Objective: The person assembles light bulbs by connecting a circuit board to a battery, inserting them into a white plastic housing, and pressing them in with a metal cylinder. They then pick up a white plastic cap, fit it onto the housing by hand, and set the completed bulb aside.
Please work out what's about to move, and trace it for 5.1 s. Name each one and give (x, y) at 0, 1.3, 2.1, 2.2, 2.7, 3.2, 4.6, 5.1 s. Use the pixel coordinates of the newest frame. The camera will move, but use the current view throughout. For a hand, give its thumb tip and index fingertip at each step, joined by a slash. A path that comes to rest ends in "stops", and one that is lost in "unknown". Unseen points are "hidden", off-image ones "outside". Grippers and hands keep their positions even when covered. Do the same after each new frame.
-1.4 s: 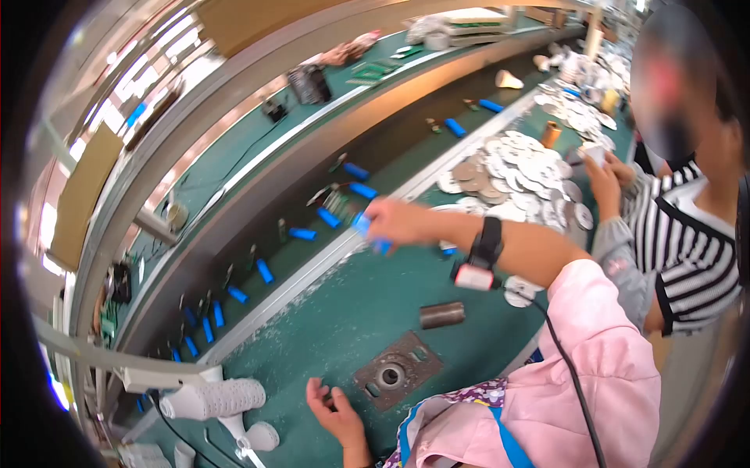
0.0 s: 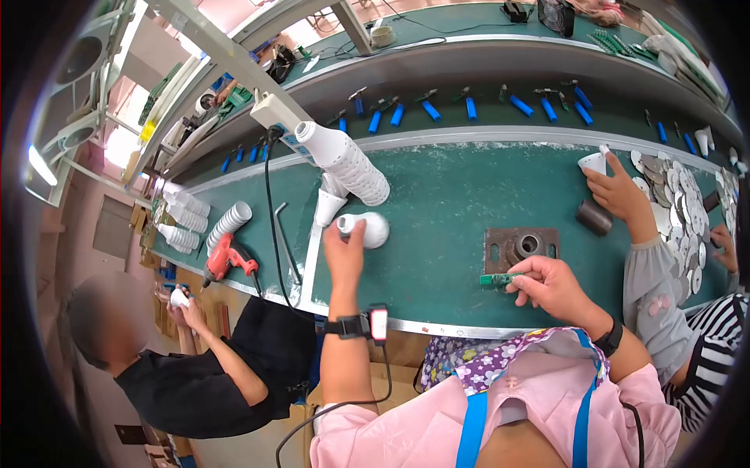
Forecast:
green circuit board with blue battery: (499, 281) (541, 310) (546, 310) (544, 310) hidden hidden (547, 228) (544, 239)
white plastic bulb housing: (367, 228) (507, 282) (513, 273) (511, 273) (508, 268) (506, 253) (540, 229) (532, 242)
left hand: (364, 223)/(345, 217) (491, 296)/(488, 267) (493, 290)/(490, 261) (488, 284)/(487, 260) (475, 273)/(477, 259) (474, 262)/(479, 257) (521, 238)/(527, 217) (532, 256)/(531, 241)
right hand: (517, 281)/(510, 277) (515, 281)/(505, 283) (526, 286)/(509, 273) (523, 286)/(507, 274) (521, 296)/(520, 279) (554, 262)/(559, 254) (557, 237)/(558, 219) (562, 244)/(564, 237)

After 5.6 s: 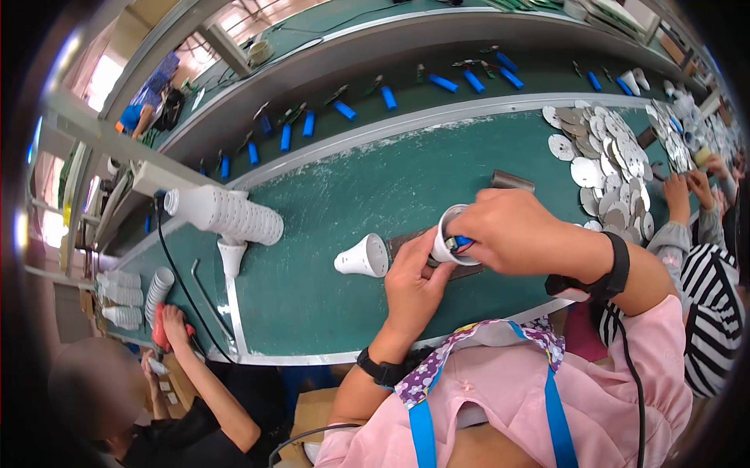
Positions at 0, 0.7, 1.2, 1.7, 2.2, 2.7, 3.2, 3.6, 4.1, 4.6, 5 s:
green circuit board with blue battery: (459, 243) (477, 230) hidden hidden hidden hidden hidden hidden hidden hidden hidden
white plastic bulb housing: (452, 236) (458, 239) (459, 246) (458, 249) (460, 251) (460, 252) (459, 251) (449, 248) (423, 235) (418, 242) (417, 242)
left hand: (448, 263)/(436, 228) (447, 263)/(436, 229) (444, 273)/(438, 234) (444, 273)/(435, 237) (441, 276)/(438, 241) (442, 276)/(437, 241) (441, 275)/(437, 241) (442, 267)/(430, 236) (445, 260)/(427, 234) (438, 257)/(428, 236) (434, 259)/(427, 232)
right hand: (471, 251)/(463, 240) (481, 248)/(464, 237) (472, 250)/(454, 242) (475, 243)/(458, 238) (472, 241)/(459, 246) (472, 246)/(462, 250) (471, 241)/(459, 247) (462, 243)/(454, 253) (430, 246)/(444, 248) (447, 268)/(447, 254) (448, 268)/(440, 253)

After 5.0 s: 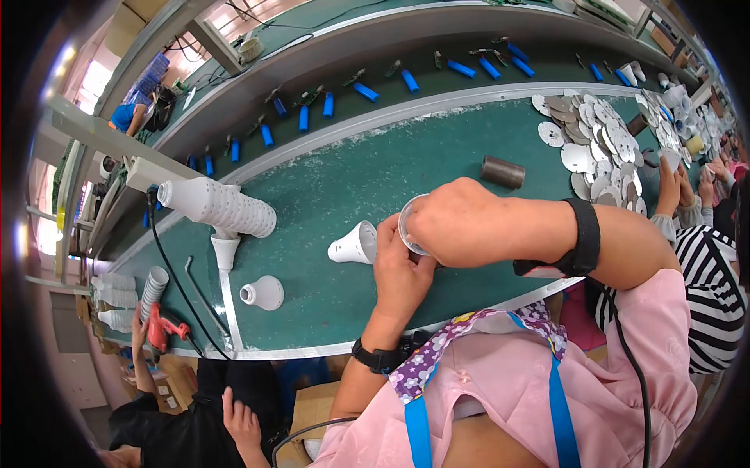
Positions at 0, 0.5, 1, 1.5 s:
left hand: (429, 242)/(422, 215) (403, 235)/(417, 204) (413, 233)/(420, 205) (418, 233)/(423, 206)

